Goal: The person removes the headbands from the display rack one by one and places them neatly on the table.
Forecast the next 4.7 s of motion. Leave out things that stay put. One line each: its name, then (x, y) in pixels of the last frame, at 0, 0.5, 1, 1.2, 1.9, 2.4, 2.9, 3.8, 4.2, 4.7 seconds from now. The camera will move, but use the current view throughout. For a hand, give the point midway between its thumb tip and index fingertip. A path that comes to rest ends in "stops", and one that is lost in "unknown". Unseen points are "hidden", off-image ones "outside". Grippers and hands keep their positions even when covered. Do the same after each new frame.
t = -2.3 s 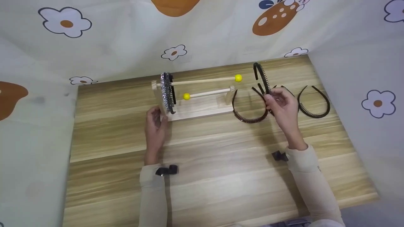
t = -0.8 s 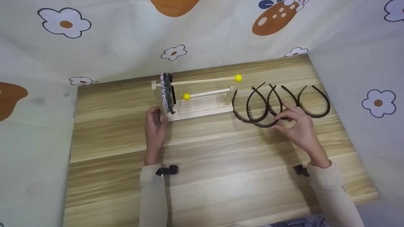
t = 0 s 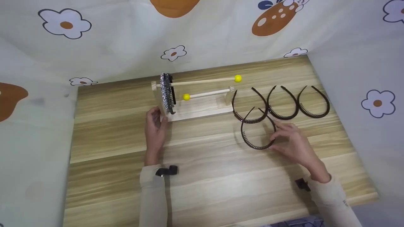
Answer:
dark toothed headband: (259, 129) (257, 140) (256, 143) stops
right hand: (269, 146) (268, 156) (267, 158) (267, 159) (264, 157) (262, 144) (245, 131) (210, 115) (192, 112) (176, 105)

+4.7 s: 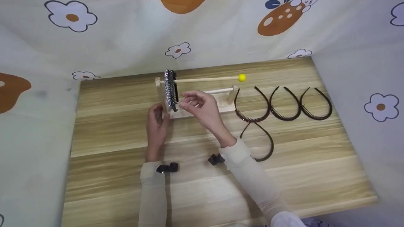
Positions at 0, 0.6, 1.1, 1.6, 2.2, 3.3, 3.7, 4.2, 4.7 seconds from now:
dark toothed headband: (173, 91) (173, 90) (174, 90) (175, 87) (182, 83) (198, 75) (205, 74) (215, 72) (227, 70)
right hand: (179, 102) (171, 102) (172, 103) (175, 101) (184, 100) (200, 96) (207, 95) (217, 94) (229, 91)

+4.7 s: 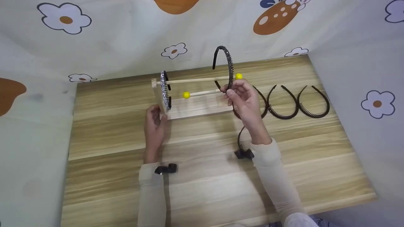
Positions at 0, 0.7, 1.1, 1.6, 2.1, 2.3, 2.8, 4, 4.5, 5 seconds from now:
dark toothed headband: (223, 69) (236, 69) (245, 70) (262, 72) (270, 79) (272, 80) (279, 92) (290, 122) (291, 134) (291, 140)
right hand: (226, 90) (237, 89) (246, 88) (257, 91) (267, 97) (272, 98) (284, 109) (298, 140) (301, 151) (302, 156)

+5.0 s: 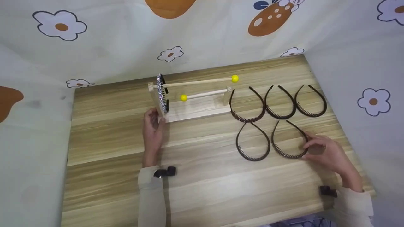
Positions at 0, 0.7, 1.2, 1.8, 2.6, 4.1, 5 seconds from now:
right hand: (301, 155) (298, 156) (297, 146) (270, 133) (237, 120) (178, 106) (162, 106)

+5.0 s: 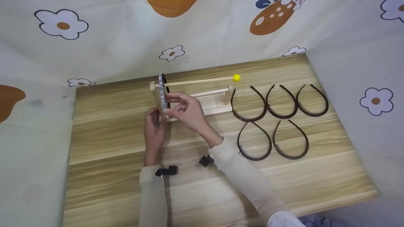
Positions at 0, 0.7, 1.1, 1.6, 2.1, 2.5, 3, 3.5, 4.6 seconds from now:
silver rhinestone headband: (163, 93) (164, 92) (167, 89) (172, 84) (180, 81) (188, 81) (203, 78) (215, 77) (241, 74)
right hand: (163, 105) (165, 104) (168, 102) (174, 99) (183, 96) (191, 95) (206, 95) (218, 94) (243, 91)

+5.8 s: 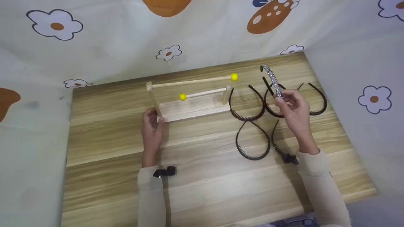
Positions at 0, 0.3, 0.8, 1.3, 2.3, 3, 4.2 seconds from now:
silver rhinestone headband: (272, 83) (277, 88) (281, 96) (294, 100) (324, 122) (327, 133) (326, 135)
right hand: (274, 99) (284, 103) (289, 112) (299, 121) (331, 141) (335, 151) (326, 148)

